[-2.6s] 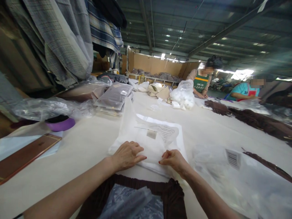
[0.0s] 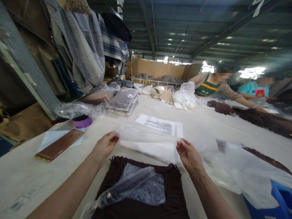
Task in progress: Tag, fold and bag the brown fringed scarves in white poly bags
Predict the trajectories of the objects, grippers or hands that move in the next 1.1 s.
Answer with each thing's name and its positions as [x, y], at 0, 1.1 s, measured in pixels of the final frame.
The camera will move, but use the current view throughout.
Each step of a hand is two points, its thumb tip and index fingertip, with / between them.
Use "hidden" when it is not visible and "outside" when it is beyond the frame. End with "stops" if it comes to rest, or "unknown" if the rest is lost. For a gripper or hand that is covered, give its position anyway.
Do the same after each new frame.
translucent white poly bag: [146, 136] [143, 143]
right hand: [179, 141]/[184, 141] [177, 161]/[178, 166]

